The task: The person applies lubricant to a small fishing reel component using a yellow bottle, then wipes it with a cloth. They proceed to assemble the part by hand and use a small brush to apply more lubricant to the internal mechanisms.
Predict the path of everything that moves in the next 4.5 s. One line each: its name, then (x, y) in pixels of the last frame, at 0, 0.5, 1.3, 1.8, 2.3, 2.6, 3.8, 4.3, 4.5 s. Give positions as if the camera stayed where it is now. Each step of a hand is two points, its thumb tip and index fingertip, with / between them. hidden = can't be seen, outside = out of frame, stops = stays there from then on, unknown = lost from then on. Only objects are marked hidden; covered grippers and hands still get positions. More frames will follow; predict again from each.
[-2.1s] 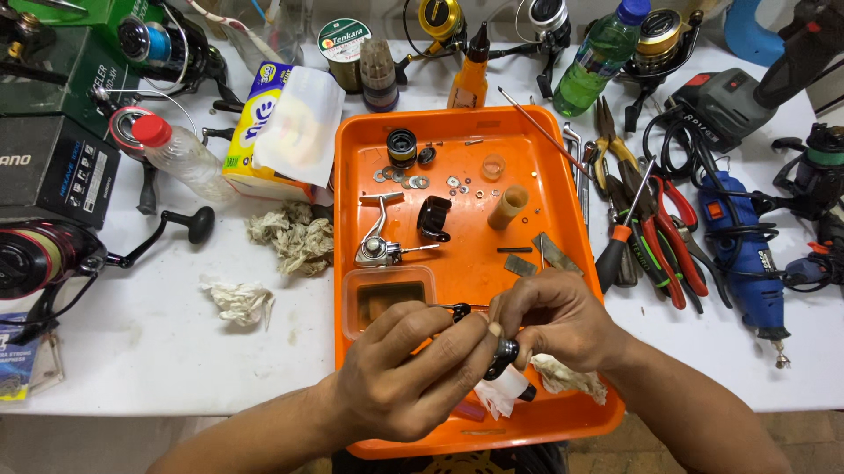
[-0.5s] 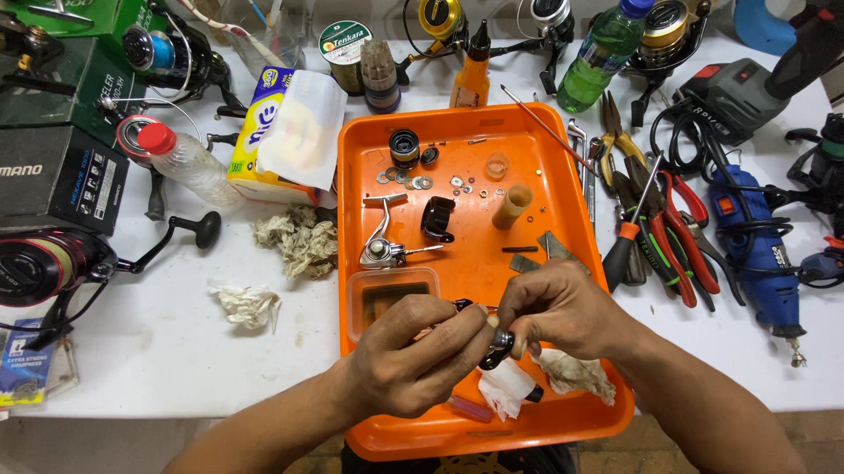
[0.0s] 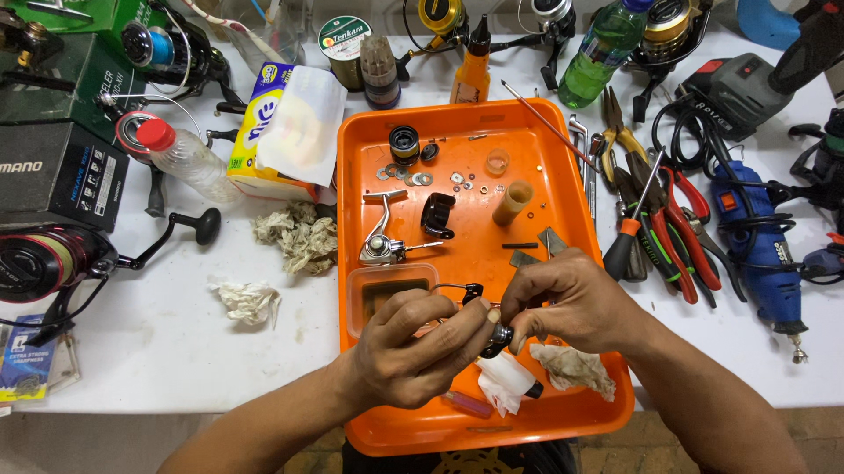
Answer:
reel bail wire with black end bracket: (451, 287) (457, 300) (466, 319) (466, 331) (471, 332) (472, 352) (490, 288) (490, 271) (490, 275)
small black bail arm lever: (496, 341) (500, 331) (493, 344) (497, 338) (496, 341) (492, 346) (466, 283) (466, 266) (466, 268)
left hand: (474, 339)/(492, 315) (465, 324)/(490, 305) (490, 331)/(492, 326) (508, 355)/(502, 331) (505, 359)/(504, 337) (493, 359)/(505, 340) (461, 294)/(472, 277) (465, 273)/(470, 259) (463, 277)/(471, 261)
right hand: (508, 341)/(506, 323) (506, 322)/(515, 318) (503, 336)/(507, 309) (504, 342)/(493, 304) (503, 354)/(489, 301) (500, 358)/(481, 300) (560, 198)/(562, 191) (553, 199)/(551, 199) (552, 198)/(550, 200)

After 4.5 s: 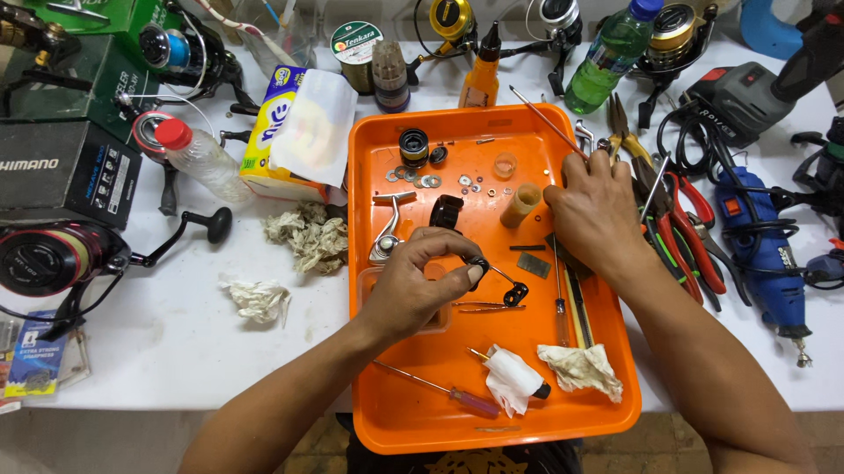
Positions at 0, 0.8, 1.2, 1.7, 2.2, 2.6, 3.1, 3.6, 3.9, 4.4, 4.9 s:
reel bail wire with black end bracket: (501, 274) (494, 275) (490, 280) (490, 282) (482, 262) (466, 283) (473, 281) (467, 271) (468, 289) (468, 294) (466, 307)
small black bail arm lever: (477, 267) (469, 273) (467, 274) (469, 277) (476, 287) (491, 276) (493, 270) (486, 268) (496, 269) (491, 269) (485, 269)
small metal line roller: hidden hidden hidden hidden (482, 283) (485, 277) (487, 270) (472, 249) (481, 266) (489, 273) (526, 270)
left hand: (475, 276)/(482, 260) (468, 276)/(472, 268) (464, 279)/(470, 271) (464, 288)/(475, 274) (484, 295)/(483, 282) (490, 286)/(488, 274) (482, 278)/(486, 268) (463, 257)/(472, 249) (472, 266)/(481, 261) (481, 275)/(489, 273) (474, 280)/(485, 276)
right hand: (559, 200)/(558, 203) (560, 231)/(574, 225) (569, 220)/(574, 210) (555, 207)/(552, 195) (495, 285)/(490, 302) (501, 277)/(501, 291) (507, 277)/(501, 261) (508, 268)/(496, 259) (505, 259)/(501, 256) (502, 277)/(488, 264) (536, 273)/(513, 273)

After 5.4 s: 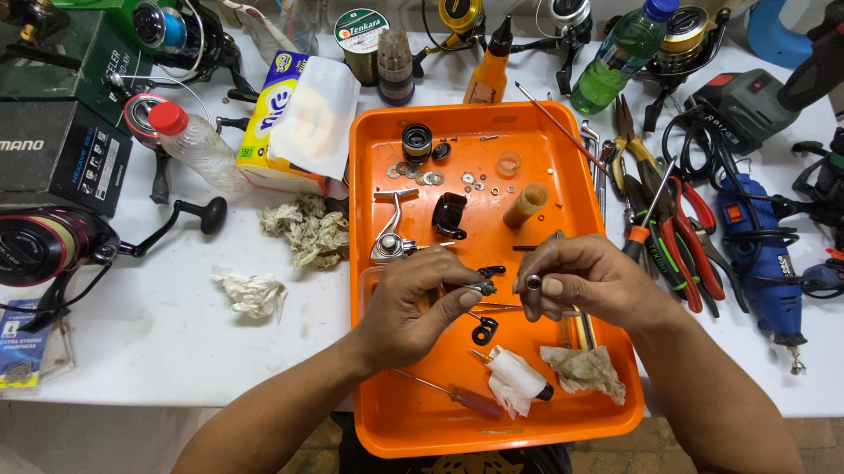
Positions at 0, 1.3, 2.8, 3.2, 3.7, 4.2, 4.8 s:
reel bail wire with black end bracket: (470, 313) (437, 321) (432, 329) (435, 331) (435, 333) (431, 327) (412, 304)
small metal line roller: (533, 282) (478, 276) (478, 287) (485, 289) (486, 295) (486, 287) (459, 255)
left hand: (476, 287)/(485, 286) (474, 277)/(430, 290) (476, 288)/(425, 293) (483, 295)/(437, 293) (489, 298)/(441, 289) (487, 289)/(435, 285) (451, 259)/(400, 254)
right hand: (539, 282)/(515, 284) (564, 215)/(560, 208) (514, 276)/(508, 277) (513, 286)/(509, 284) (501, 302)/(495, 301) (529, 280)/(524, 276) (594, 219)/(599, 211)

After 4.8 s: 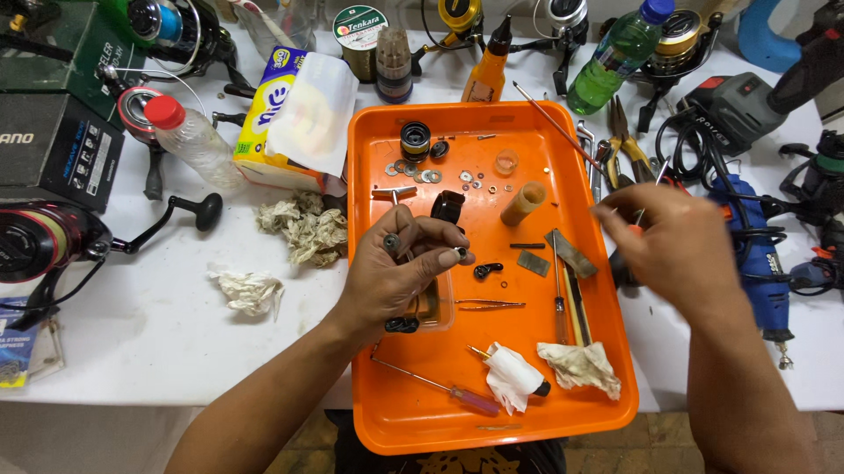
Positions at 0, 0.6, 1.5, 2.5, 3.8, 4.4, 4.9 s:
red-handled small brush: (561, 129) (558, 125) (674, 131) (562, 161) (611, 279) (606, 286) (614, 276)
right hand: (592, 218)/(597, 209) (557, 125)/(571, 110) (611, 157)/(590, 151) (542, 174)/(538, 180) (546, 276)/(522, 269) (543, 282)/(515, 270) (549, 277)/(522, 271)

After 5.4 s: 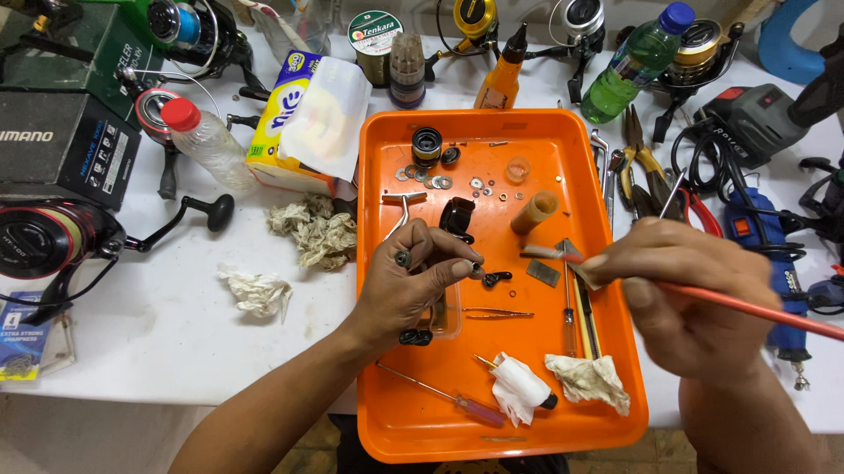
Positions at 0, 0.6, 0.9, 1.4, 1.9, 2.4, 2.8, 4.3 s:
red-handled small brush: (699, 292) (540, 284) (525, 286) (528, 286) (561, 280) (531, 267) (532, 264) (539, 290)
small metal line roller: (476, 266) (470, 261) (472, 264) (475, 267) (483, 273) (485, 276) (489, 284) (480, 282)
left hand: (468, 266)/(418, 265) (465, 254)/(410, 265) (467, 257)/(410, 265) (468, 258)/(416, 265) (473, 262)/(423, 268) (478, 277)/(433, 273) (480, 282)/(437, 276) (471, 279)/(425, 273)
right hand: (629, 276)/(600, 268) (532, 288)/(518, 282) (526, 293)/(517, 289) (527, 295)/(531, 293) (525, 292)/(522, 282) (491, 285)/(500, 271) (500, 277)/(509, 274) (492, 309)/(488, 289)

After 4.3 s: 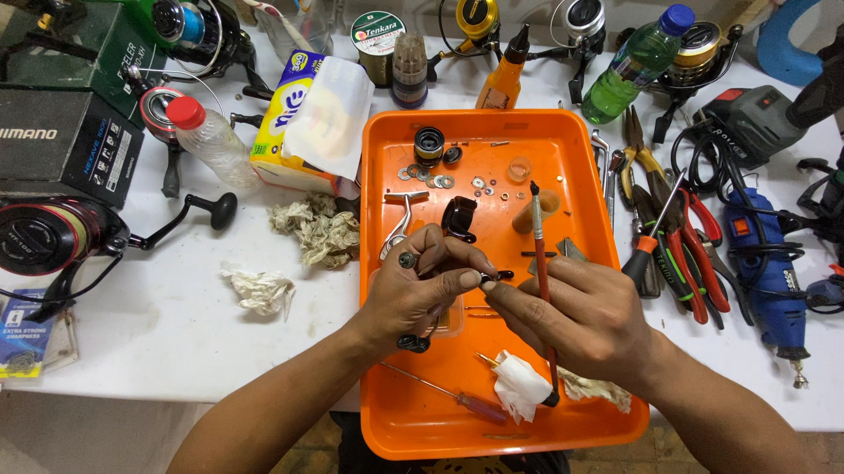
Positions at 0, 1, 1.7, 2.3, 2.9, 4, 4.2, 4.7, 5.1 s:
red-handled small brush: (543, 287) (572, 282) (619, 334) (602, 299) (623, 289) (579, 287) (576, 286) (579, 285) (604, 277)
left hand: (475, 276)/(429, 271) (476, 278)/(427, 270) (470, 264)/(420, 258) (473, 263)/(419, 265) (468, 265)/(418, 259) (494, 281)/(454, 275) (493, 280)/(463, 278) (491, 278)/(447, 280) (491, 279)/(481, 273)
right hand: (496, 306)/(493, 286) (503, 299)/(510, 288) (600, 325)/(557, 314) (599, 289)/(555, 297) (644, 287)/(597, 293) (591, 287)/(544, 290) (585, 284)/(541, 285) (588, 280)/(542, 283) (621, 276)/(567, 284)

